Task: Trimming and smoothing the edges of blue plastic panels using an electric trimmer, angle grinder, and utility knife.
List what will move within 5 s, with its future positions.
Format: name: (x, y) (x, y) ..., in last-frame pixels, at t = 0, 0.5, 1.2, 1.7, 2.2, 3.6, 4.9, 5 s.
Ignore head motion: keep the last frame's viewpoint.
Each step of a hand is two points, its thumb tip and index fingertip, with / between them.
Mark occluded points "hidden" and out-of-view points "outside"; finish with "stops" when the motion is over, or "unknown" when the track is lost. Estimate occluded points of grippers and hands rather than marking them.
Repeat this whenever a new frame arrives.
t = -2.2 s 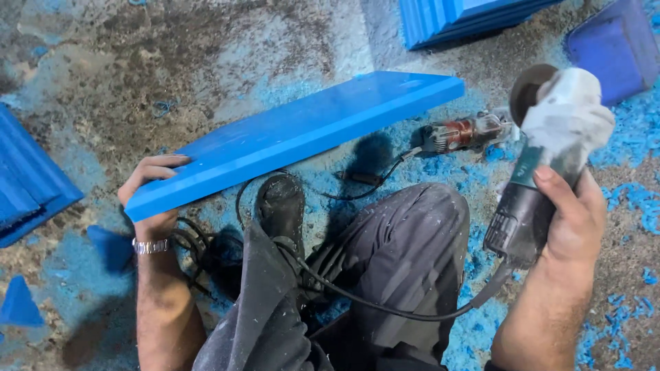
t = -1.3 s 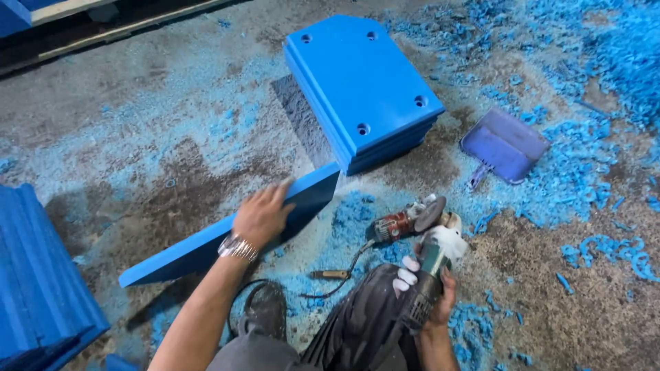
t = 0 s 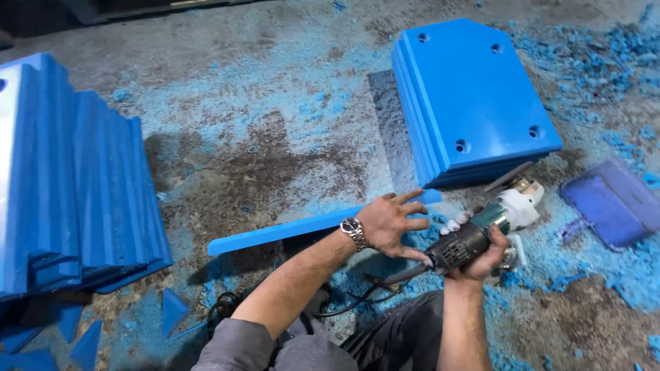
green angle grinder: (485, 225) (480, 229) (577, 282) (549, 313) (544, 315) (535, 294) stops
blue plastic panel: (322, 224) (326, 220) (324, 205) (340, 203) (338, 203) (324, 219) (334, 244) (337, 226)
left hand: (423, 263)/(423, 225) (423, 268)/(424, 220) (400, 203)/(405, 172) (380, 195)/(375, 174) (376, 194)/(367, 177) (371, 209)/(378, 195) (237, 285)/(230, 291) (229, 257)/(233, 256)
right hand: (497, 229)/(477, 206) (489, 231)/(474, 209) (598, 312)/(562, 268) (562, 334)/(547, 305) (545, 326)/(513, 299) (474, 251)/(463, 261) (429, 263)/(417, 255) (445, 266)/(435, 261)

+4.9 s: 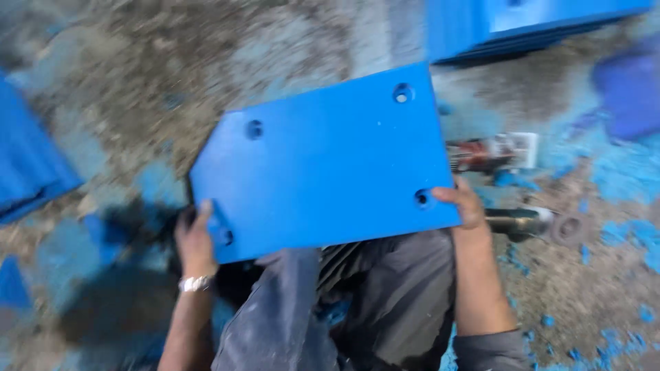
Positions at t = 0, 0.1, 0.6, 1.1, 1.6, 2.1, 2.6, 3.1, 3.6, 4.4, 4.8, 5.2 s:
blue plastic panel: (328, 165) (334, 148) (553, 45) outside outside outside outside stops
blue plastic panel: hidden hidden hidden hidden hidden hidden hidden outside outside (222, 189) (309, 144) (312, 89)
left hand: (206, 204)/(199, 204) (187, 183)/(194, 174) (395, 53)/(438, 46) (360, 153)/(378, 153) (363, 167)/(376, 165) (359, 168)/(371, 166) (337, 163)/(336, 153) (9, 200)/outside (131, 163)/(73, 140) (128, 198)/(138, 180) (228, 187)/(229, 170) (261, 156)/(258, 147)
right hand: (440, 191)/(425, 175) (458, 195)/(445, 185) (556, 161)/(550, 134) (567, 57)/(561, 55) outside/(542, 21) outside/(541, 42) (506, 20)/(481, 58) (276, 156)/(286, 165) (159, 231)/(149, 208) (378, 219)/(366, 183) (420, 157)/(414, 141) (414, 83)/(412, 77)

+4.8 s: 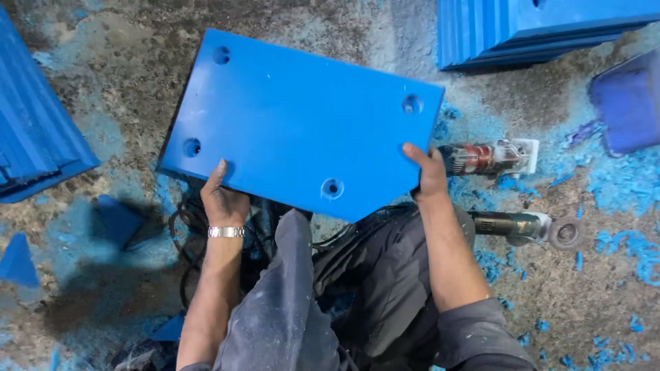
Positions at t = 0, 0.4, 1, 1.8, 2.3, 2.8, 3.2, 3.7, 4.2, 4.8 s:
blue plastic panel: (304, 122) (312, 68) (275, 76) stops
red and silver electric trimmer: (487, 158) (487, 158) (487, 158) (487, 158) (480, 143) (473, 145) (413, 155) (392, 166) (393, 168) (401, 156)
left hand: (221, 163)/(224, 148) (257, 136)/(254, 128) (306, 161)/(305, 156) (342, 145)/(354, 123) (343, 145)/(344, 119) (343, 142)/(338, 120) (389, 181)/(384, 130) (392, 188)/(390, 139) (386, 185)/(395, 141) (345, 154)/(345, 119)
right hand: (409, 147)/(404, 134) (408, 80)/(406, 76) (470, 150)/(480, 123) (394, 135)/(387, 117) (459, 143)/(475, 120) (462, 153)/(462, 131) (387, 167)/(418, 125) (376, 168)/(387, 137) (370, 171)/(385, 138) (371, 156)/(412, 126)

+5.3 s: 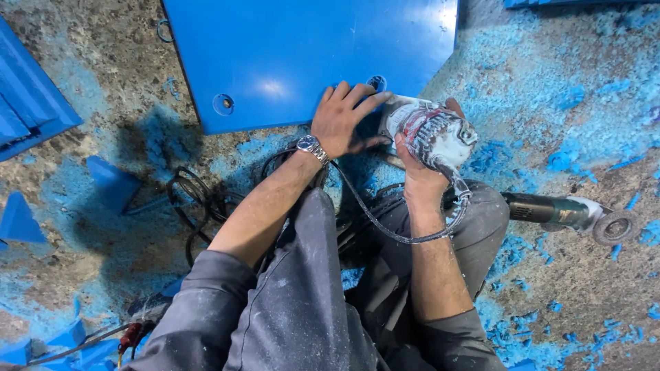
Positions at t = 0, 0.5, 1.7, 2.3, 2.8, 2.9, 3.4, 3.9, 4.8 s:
red and silver electric trimmer: (427, 129) (428, 129) (428, 126) (430, 126) (431, 126) (432, 126) (432, 125) (436, 123) (444, 116)
left hand: (384, 143)/(388, 92) (385, 138)/(389, 90) (385, 135)/(389, 86) (385, 136)/(389, 86) (384, 135)/(390, 85) (385, 136)/(391, 86) (387, 136)/(390, 86) (389, 131)/(394, 83) (403, 121)/(379, 94)
right hand: (393, 139)/(451, 105) (394, 137)/(450, 102) (394, 134)/(449, 96) (396, 135)/(450, 96) (396, 135)/(451, 95) (395, 135)/(450, 95) (396, 134)/(450, 93) (399, 130)/(452, 95) (404, 122)/(456, 87)

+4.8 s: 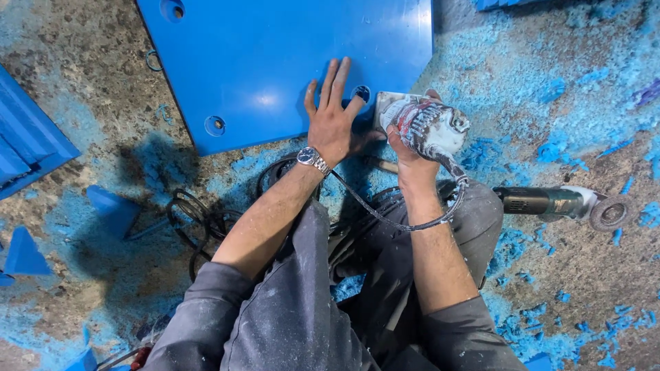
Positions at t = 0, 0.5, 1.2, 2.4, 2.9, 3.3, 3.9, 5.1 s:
red and silver electric trimmer: (421, 122) (423, 120) (423, 117) (439, 100) (444, 94) (448, 88) (455, 78) (469, 57)
left hand: (384, 130)/(360, 106) (347, 111)/(357, 105) (345, 111)/(350, 108) (355, 104)/(352, 110) (355, 113)/(354, 108) (359, 114)/(353, 111) (366, 129)/(354, 113) (372, 125)/(354, 114)
right hand: (386, 130)/(431, 95) (386, 129)/(432, 93) (388, 125)/(434, 89) (401, 109)/(443, 80) (406, 100)/(451, 73) (410, 96)/(454, 69) (418, 86)/(464, 60) (432, 66)/(474, 40)

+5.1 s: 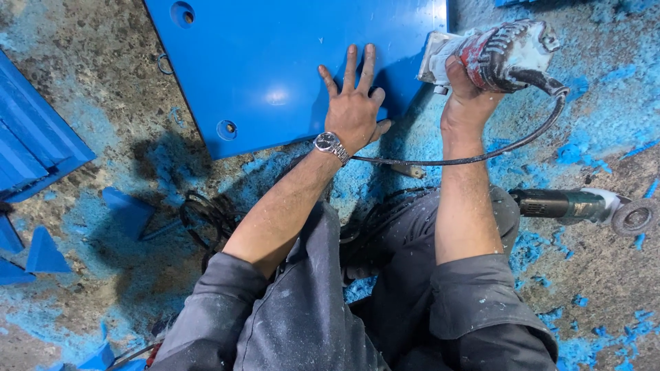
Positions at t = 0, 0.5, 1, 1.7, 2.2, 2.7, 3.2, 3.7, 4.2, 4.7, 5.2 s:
red and silver electric trimmer: (489, 58) (493, 49) (497, 43) (496, 27) (490, 20) (442, 128) (431, 128) (431, 128) (451, 107) (499, 39) (461, 142)
left hand: (385, 123)/(369, 110) (386, 121)/(371, 107) (387, 123)/(372, 106) (386, 122)/(371, 102) (381, 120)/(366, 105) (357, 107)/(367, 100) (355, 110)/(370, 101) (352, 108)/(370, 101) (370, 121)/(370, 102) (373, 122)/(369, 102) (431, 141)/(408, 136)
right hand: (450, 65)/(494, 41) (454, 58)/(495, 36) (458, 51)/(500, 30) (460, 39)/(499, 14) (460, 18)/(486, 3) (410, 132)/(445, 113) (398, 133)/(440, 107) (397, 132)/(440, 105) (417, 111)/(458, 90) (461, 43)/(501, 24) (443, 155)/(462, 119)

